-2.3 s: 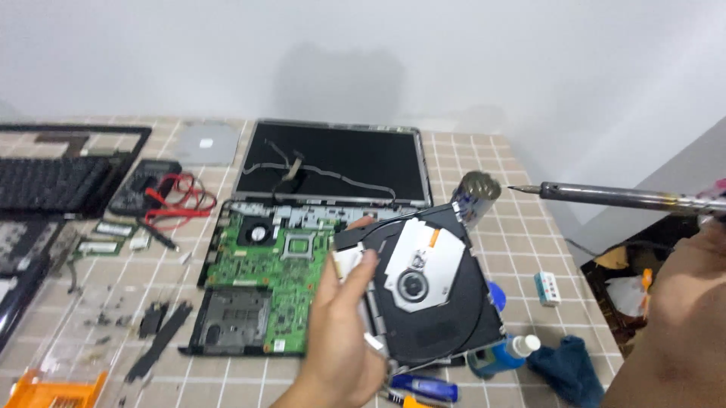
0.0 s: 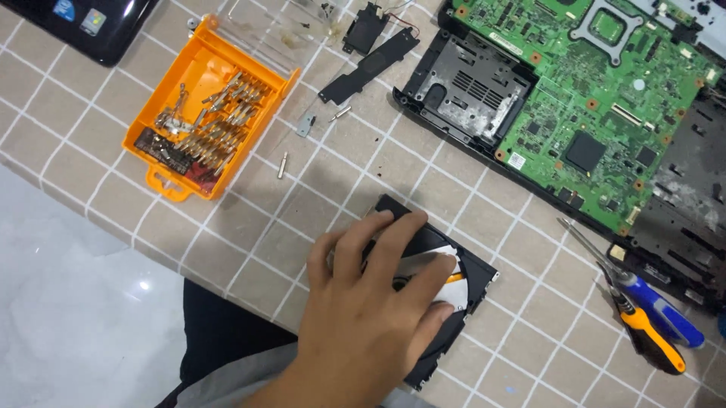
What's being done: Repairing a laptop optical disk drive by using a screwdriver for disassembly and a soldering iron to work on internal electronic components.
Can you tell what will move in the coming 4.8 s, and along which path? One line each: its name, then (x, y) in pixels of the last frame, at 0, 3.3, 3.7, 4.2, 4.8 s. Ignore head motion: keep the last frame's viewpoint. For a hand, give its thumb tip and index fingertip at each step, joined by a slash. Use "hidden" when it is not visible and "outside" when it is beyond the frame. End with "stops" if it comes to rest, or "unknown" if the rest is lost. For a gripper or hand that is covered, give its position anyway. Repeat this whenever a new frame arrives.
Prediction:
black optical disk drive: (437, 283) (390, 249) hidden hidden hidden
left hand: (445, 305)/(445, 269) (376, 268)/(384, 218) outside outside outside

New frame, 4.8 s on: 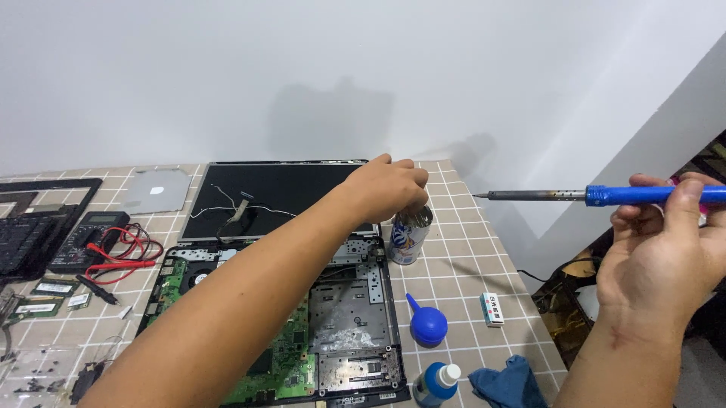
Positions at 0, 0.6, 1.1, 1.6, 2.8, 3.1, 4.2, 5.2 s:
blue-handled soldering iron: (607, 196) (613, 197) (580, 191) (529, 184) (500, 185) (493, 186) (480, 179) (465, 192)
coiled wire soldering iron holder: (414, 211) (415, 203) (399, 183) (402, 188) (412, 188) (410, 187) (408, 162) (427, 188)
left hand: (392, 204)/(407, 213) (404, 190)/(415, 194) (385, 171)/(389, 174) (388, 172)/(389, 184) (408, 169)/(402, 179) (410, 166)/(403, 175) (402, 147)/(390, 163) (409, 180)/(406, 189)
right hand: (692, 184)/(687, 184) (701, 187)/(691, 187) (661, 176)/(655, 178) (599, 172)/(598, 172) (556, 174)/(560, 175) (545, 179)/(551, 177) (526, 186)/(537, 181) (508, 192)/(507, 194)

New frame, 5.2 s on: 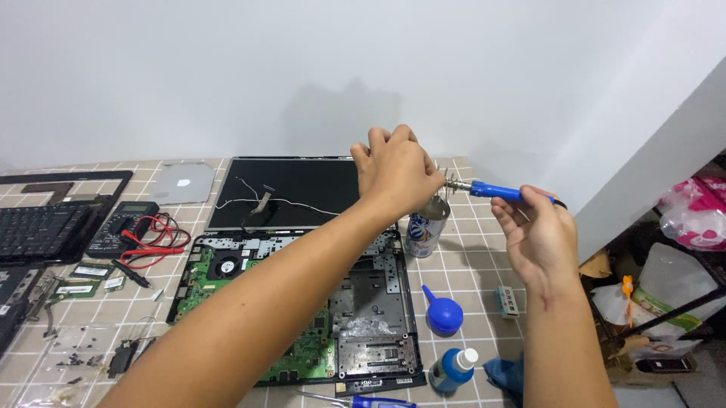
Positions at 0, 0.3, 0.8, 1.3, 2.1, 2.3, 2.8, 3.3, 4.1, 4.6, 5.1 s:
blue-handled soldering iron: (483, 189) (471, 204) (463, 206) (466, 205) (460, 197) (460, 197) (460, 197) (460, 197) hidden hidden hidden
coiled wire soldering iron holder: (447, 184) (437, 202) (437, 205) (438, 203) (435, 205) (435, 205) (435, 205) hidden hidden hidden hidden
left hand: (429, 176)/(427, 184) (421, 179)/(419, 180) (425, 206)/(425, 195) (429, 208)/(430, 192) (291, 237)/(295, 233) (175, 347)/(186, 338) outside outside outside outside outside
right hand: (526, 189)/(525, 191) (511, 201)/(507, 205) (502, 200)/(492, 206) (502, 199)/(499, 204) (533, 210)/(528, 212) (588, 225)/(606, 218) (415, 398)/(415, 395) outside outside outside outside

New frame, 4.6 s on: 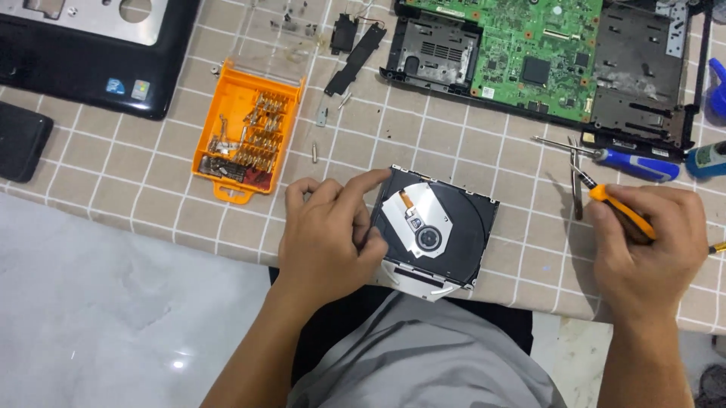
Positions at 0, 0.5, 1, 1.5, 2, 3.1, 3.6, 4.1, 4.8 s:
orange and black screwdriver: (615, 207) (597, 213) (542, 216) (445, 234) (449, 237) (442, 230) (438, 233) stops
silver screwdriver bit: (577, 171) (566, 177) (489, 184) (399, 198) (408, 195) (401, 198) stops
left hand: (370, 229)/(387, 173) (365, 195)/(379, 158) (394, 215)/(389, 183) (383, 212)/(376, 199) (380, 212)/(376, 200) (387, 213)/(376, 199) stops
right hand: (601, 197)/(615, 190) (581, 212)/(612, 194) (522, 214)/(550, 201) (431, 232)/(444, 226) (437, 234)/(458, 244) (432, 223)/(441, 225) (426, 231)/(438, 233) (427, 231)/(438, 237) (430, 232)/(440, 243)

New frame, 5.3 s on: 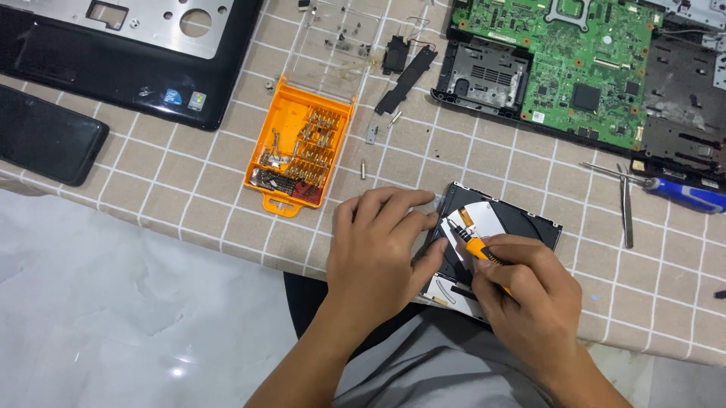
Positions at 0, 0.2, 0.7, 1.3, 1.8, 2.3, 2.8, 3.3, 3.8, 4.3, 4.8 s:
orange and black screwdriver: (485, 255) (485, 253) (504, 257) (492, 256) (491, 253) (497, 250) (498, 249) (515, 249) (505, 259) (539, 247) (538, 247)
silver screwdriver bit: (450, 222) (450, 222) (461, 226) (446, 234) (441, 234) (449, 234) (456, 235) (483, 234) (467, 256) (403, 188) (403, 188)
left hand: (441, 238)/(431, 223) (441, 237)/(431, 222) (450, 238)/(441, 200) (437, 235)/(441, 226) (419, 222)/(424, 219) (410, 231)/(414, 211) (404, 253)/(402, 257) (429, 137)/(431, 136) (454, 240)/(449, 243) (378, 195)/(397, 150) (351, 170)/(362, 168)
right hand: (480, 260)/(491, 272) (482, 256)/(493, 270) (486, 259)/(507, 260) (497, 258)/(493, 246) (492, 257)/(496, 246) (499, 254)/(500, 243) (503, 253)/(502, 241) (521, 256)/(516, 245) (502, 263)/(503, 251) (538, 247)/(541, 239) (536, 247)/(539, 239)

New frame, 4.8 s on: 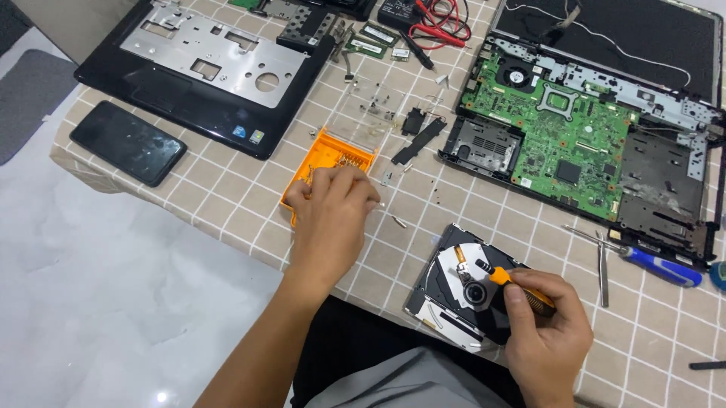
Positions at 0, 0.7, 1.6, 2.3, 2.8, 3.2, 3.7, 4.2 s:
black optical disk drive: (468, 289) (468, 289) (468, 289) (478, 298) (484, 303) (485, 304) (479, 299) (462, 297)
orange and black screwdriver: (516, 286) (523, 297) (501, 299) (494, 301) (488, 300) (484, 300) (493, 269) (508, 233)
silver screwdriver bit: (378, 205) (477, 273) (460, 271) (451, 267) (450, 269) (448, 269) (454, 256) (456, 245)
left hand: (367, 201)/(376, 201) (477, 276)/(478, 271) (466, 285)/(464, 259) (420, 283)/(442, 250) (438, 291)/(451, 242) (440, 293)/(451, 243) (436, 288)/(439, 245) (425, 260)/(432, 242)
right hand: (514, 285)/(517, 279) (526, 297)/(528, 293) (488, 297)/(497, 286) (484, 294)/(485, 283) (478, 294)/(479, 284) (473, 297)/(475, 281) (493, 275)/(482, 260) (496, 244)/(503, 221)

